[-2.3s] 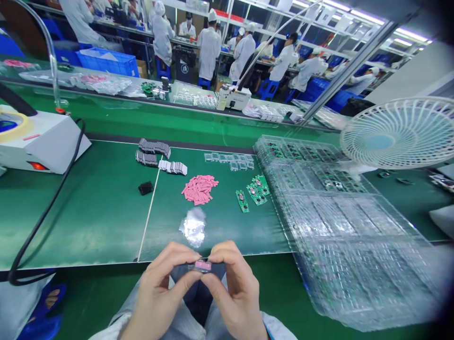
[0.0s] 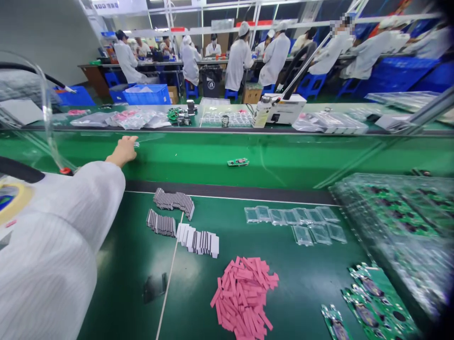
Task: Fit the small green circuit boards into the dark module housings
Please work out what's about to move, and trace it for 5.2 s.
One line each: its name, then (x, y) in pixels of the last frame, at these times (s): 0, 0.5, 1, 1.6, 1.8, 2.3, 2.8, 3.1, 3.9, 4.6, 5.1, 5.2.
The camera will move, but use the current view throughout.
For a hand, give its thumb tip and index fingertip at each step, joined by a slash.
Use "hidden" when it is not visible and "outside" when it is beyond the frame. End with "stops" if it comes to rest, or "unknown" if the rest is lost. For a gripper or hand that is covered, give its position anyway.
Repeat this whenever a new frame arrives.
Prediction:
clear plastic housing: (136, 144) (165, 145) (240, 222) (237, 225) stops
dark square display panel: hidden hidden hidden hidden (142, 294) outside outside outside outside outside outside outside
left hand: (142, 150)/(139, 142) (170, 149)/(168, 145) (244, 211)/(237, 210) (157, 292)/(157, 274) (149, 287)/(150, 275) outside outside outside outside outside outside outside

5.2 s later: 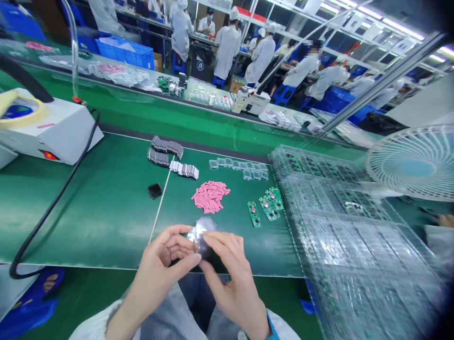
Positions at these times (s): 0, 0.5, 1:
dark square display panel: (199, 243) (211, 264) (211, 271)
left hand: (199, 253)/(191, 230) (206, 256)/(203, 257) (208, 258)/(203, 262)
right hand: (206, 257)/(201, 242) (207, 274)/(210, 254) (206, 286)/(208, 260)

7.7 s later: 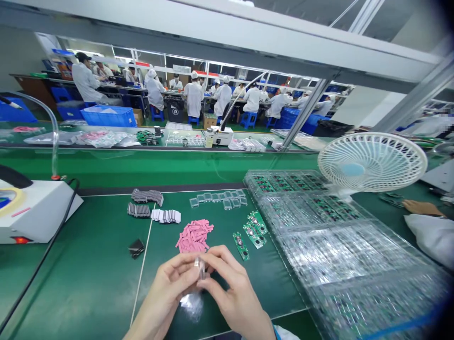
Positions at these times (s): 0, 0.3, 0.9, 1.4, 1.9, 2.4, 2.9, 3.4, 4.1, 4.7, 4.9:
dark square display panel: (202, 269) (187, 265) (176, 265) (177, 268) (177, 269) (179, 271) (176, 274) (180, 276) (182, 276) (177, 276) (175, 276)
clear plastic housing: (199, 268) (184, 267) (171, 267) (170, 270) (167, 271) (168, 273) (165, 275) (165, 278) stops
left hand: (201, 267)/(202, 255) (185, 260)/(189, 252) (174, 261)/(176, 253) (175, 264)/(177, 257) (173, 266)/(175, 263) (174, 269)/(176, 266) (172, 269)/(173, 267) (172, 274)/(177, 265) (174, 275)/(178, 265) (172, 270)/(177, 267) (173, 270)/(177, 268)
right hand: (202, 277)/(193, 257) (207, 260)/(203, 246) (208, 244)/(206, 251) (189, 260)/(185, 251) (174, 278)/(167, 263) (176, 282)/(170, 265) (176, 282)/(167, 266) (178, 284)/(175, 266) (181, 285)/(180, 267) (173, 283)/(168, 266) (173, 281)/(166, 269)

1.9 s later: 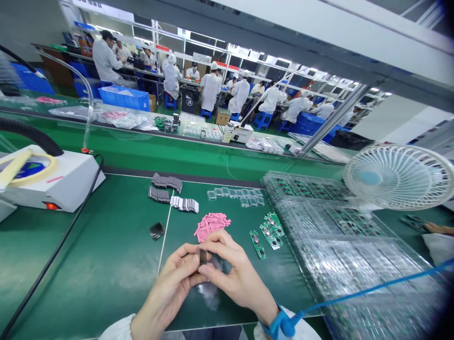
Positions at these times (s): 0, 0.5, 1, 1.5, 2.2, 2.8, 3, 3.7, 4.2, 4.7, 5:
dark square display panel: (204, 258) (206, 259) (203, 262) (208, 265) (210, 265) (204, 264) (202, 264) (202, 266) (203, 269) (208, 275) (209, 274)
clear plastic housing: (202, 259) (202, 260) (200, 262) (200, 265) (200, 267) (200, 265) (199, 265) (202, 269) (204, 272) (209, 277) (208, 276)
left hand: (200, 254)/(200, 252) (201, 257)/(200, 255) (200, 257)/(199, 255) (200, 261)/(202, 254) (202, 263)/(202, 254) (200, 258)/(202, 256) (200, 258)/(202, 256) (200, 260)/(205, 254) (200, 262)/(207, 252) (204, 271)/(209, 256) (204, 270)/(208, 255)
right hand: (202, 266)/(195, 251) (204, 270)/(199, 253) (202, 270)/(195, 253) (207, 272)/(206, 255) (212, 274)/(209, 256) (201, 271)/(197, 254) (201, 268)/(194, 256) (205, 277)/(202, 250) (208, 279)/(204, 256) (206, 285)/(198, 266) (210, 284)/(206, 266)

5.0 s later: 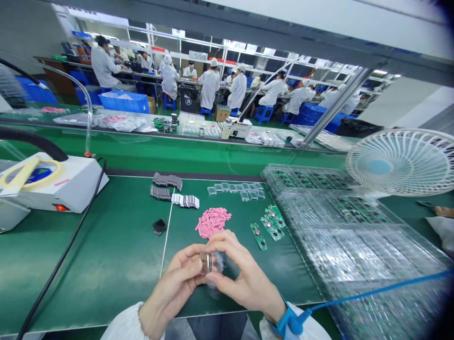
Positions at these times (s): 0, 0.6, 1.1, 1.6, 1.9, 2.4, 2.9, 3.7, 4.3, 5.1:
left hand: (203, 259)/(208, 247) (204, 255)/(207, 248) (204, 251)/(206, 250) (206, 256)/(206, 253) (206, 255)/(207, 254) (205, 252)/(206, 253) (205, 253)/(205, 254) (202, 250)/(208, 246) (201, 256)/(207, 245) (205, 251)/(211, 244)
right hand: (210, 272)/(205, 255) (212, 267)/(209, 251) (211, 265)/(210, 248) (210, 268)/(208, 252) (209, 269)/(207, 253) (209, 265)/(210, 251) (208, 264)/(210, 252) (221, 246)/(217, 233) (209, 267)/(209, 248) (203, 264)/(201, 250)

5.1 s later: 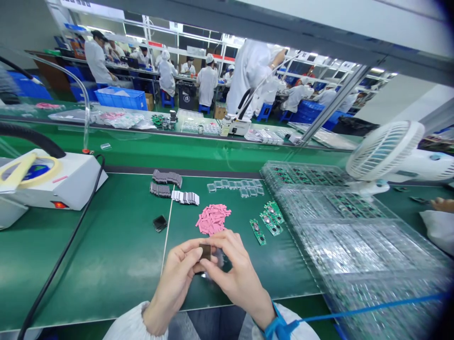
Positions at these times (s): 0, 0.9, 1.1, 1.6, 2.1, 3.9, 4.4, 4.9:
clear plastic housing: (211, 187) (211, 187) (211, 187) (211, 187) (211, 187) (200, 190) stops
dark square display panel: (205, 252) (209, 253) (209, 253) (199, 241) (198, 240) (61, 285) outside outside
clear plastic housing: (204, 254) (208, 255) (208, 255) (199, 242) (198, 241) (61, 286) outside outside
left hand: (206, 246)/(212, 239) (206, 256)/(209, 243) (206, 256)/(208, 246) (195, 234)/(199, 232) (194, 236)/(196, 232) (50, 283)/(57, 274) outside outside
right hand: (204, 259)/(203, 245) (205, 253)/(202, 250) (203, 254)/(202, 254) (223, 227)/(221, 227) (224, 228)/(222, 232) (194, 187)/(194, 184) unknown

